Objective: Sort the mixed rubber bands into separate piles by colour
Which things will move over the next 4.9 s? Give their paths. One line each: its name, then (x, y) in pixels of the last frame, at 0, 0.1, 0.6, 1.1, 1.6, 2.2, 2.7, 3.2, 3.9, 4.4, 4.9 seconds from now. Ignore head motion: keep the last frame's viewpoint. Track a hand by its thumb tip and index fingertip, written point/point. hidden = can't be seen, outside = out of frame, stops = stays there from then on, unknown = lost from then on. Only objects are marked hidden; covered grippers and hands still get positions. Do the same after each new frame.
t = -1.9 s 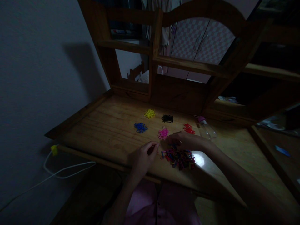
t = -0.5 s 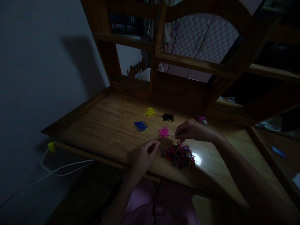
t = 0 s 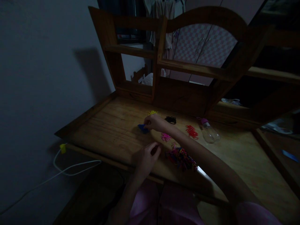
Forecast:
left hand: (160, 147)/(162, 146) (160, 147)/(162, 147) (161, 147)/(163, 148) (168, 153)/(168, 151) (167, 156)/(167, 155) (190, 167)/(194, 162) (189, 159)/(189, 159) (180, 151)/(180, 150) stops
right hand: (146, 127)/(146, 127) (149, 124)/(149, 125) (176, 144)/(174, 146) (194, 136)/(190, 138) (202, 136)/(198, 137) (210, 132)/(205, 133) (201, 143)/(197, 143) (198, 165)/(193, 160) (189, 171)/(188, 169) (200, 157)/(198, 155) (191, 154)/(188, 152)

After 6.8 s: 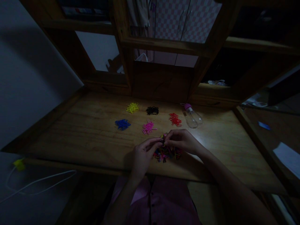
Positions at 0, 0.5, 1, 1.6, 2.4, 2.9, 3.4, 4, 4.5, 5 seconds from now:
small bunch of black rubber bands: (163, 141) (162, 143) (160, 140) (158, 140) (164, 143) (163, 143) (160, 145) (165, 148) (160, 144) hidden
left hand: (161, 143)/(162, 139) (161, 144)/(162, 140) (157, 141)/(158, 138) (157, 141)/(158, 138) (163, 145)/(164, 140) (164, 146)/(164, 141) (156, 144)/(163, 141) (156, 138)/(164, 128) (151, 139)/(159, 127) (145, 95)/(153, 93)
right hand: (167, 144)/(166, 143) (165, 146)/(163, 146) (168, 141)/(167, 141) (172, 136)/(171, 137) (169, 140)/(167, 141) (171, 137)/(169, 139) (175, 134)/(174, 136) (174, 145)/(166, 142) (198, 116)/(197, 119) (201, 115)/(200, 117)

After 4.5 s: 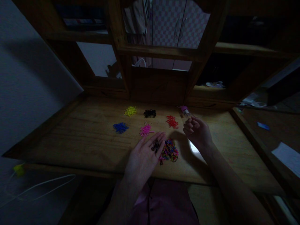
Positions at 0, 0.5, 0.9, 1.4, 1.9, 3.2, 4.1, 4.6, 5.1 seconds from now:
left hand: (148, 141)/(155, 130) (142, 100)/(150, 97) (156, 104)/(156, 104) (158, 104)/(156, 104) (121, 125)/(121, 126) (136, 141)/(136, 142) (109, 141)/(113, 137) unknown
right hand: (193, 118)/(192, 121) (196, 117)/(195, 119) (195, 117)/(194, 120) (199, 115)/(197, 119) (193, 118)/(192, 121) (195, 118)/(194, 119) (194, 118)/(194, 120) stops

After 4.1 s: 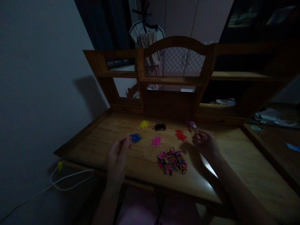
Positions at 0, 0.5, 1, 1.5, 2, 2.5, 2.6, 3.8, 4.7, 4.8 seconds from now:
blue rubber band: hidden hidden hidden hidden hidden hidden hidden (156, 153) (160, 142) (142, 135)
right hand: (200, 131)/(200, 133) (200, 131)/(199, 133) (197, 130)/(196, 134) (182, 157)/(178, 152) (180, 153)/(179, 153) (180, 148)/(179, 151) (180, 147)/(179, 151) (180, 144)/(178, 148) (174, 155)/(173, 158) (175, 152)/(173, 155)

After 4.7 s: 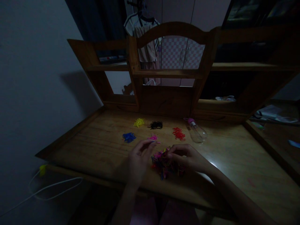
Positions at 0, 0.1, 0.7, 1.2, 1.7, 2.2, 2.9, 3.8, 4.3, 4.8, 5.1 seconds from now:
blue rubber band: (154, 141) (135, 134) hidden hidden hidden hidden hidden hidden hidden hidden hidden
yellow rubber band: hidden hidden hidden hidden hidden (170, 166) (169, 148) hidden hidden hidden hidden
left hand: (152, 144)/(152, 141) (136, 137)/(135, 135) (136, 148)/(139, 142) (160, 176)/(166, 169) (158, 170)/(162, 173) (156, 167)/(160, 166) (157, 170)/(159, 170) (153, 167)/(158, 164) (153, 165)/(157, 164) (153, 166)/(156, 167) (151, 165)/(154, 166)
right hand: (170, 156)/(168, 159) (170, 153)/(169, 156) (178, 139)/(176, 143) (178, 139)/(177, 142) (173, 174)/(169, 169) (172, 169)/(172, 167) (173, 151)/(171, 151) (153, 118)/(149, 117) (178, 135)/(175, 134) (175, 145)/(169, 142) (176, 144)/(170, 140)

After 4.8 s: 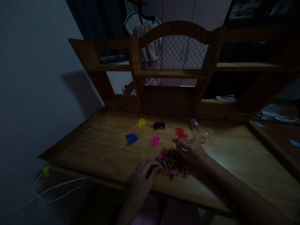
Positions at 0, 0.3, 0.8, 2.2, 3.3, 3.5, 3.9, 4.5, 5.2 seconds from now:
pink rubber band: hidden (159, 166) (159, 166) (156, 146) hidden hidden hidden hidden hidden
pink rubber band: hidden hidden hidden hidden hidden hidden hidden (162, 151) (156, 143)
left hand: (158, 167)/(160, 168) (156, 166)/(158, 168) (156, 166)/(158, 167) (156, 150)/(159, 148) (162, 153)/(164, 153) (160, 153)/(165, 150) (164, 155)/(168, 156) (162, 153)/(166, 149) (157, 144)/(157, 142)
right hand: (178, 146)/(173, 143) (179, 145)/(173, 141) (183, 140)/(178, 137) (185, 138)/(181, 136) (185, 139)/(181, 137) (185, 139)/(181, 137) (186, 139)/(181, 137) (179, 145)/(175, 141) (171, 152)/(167, 147)

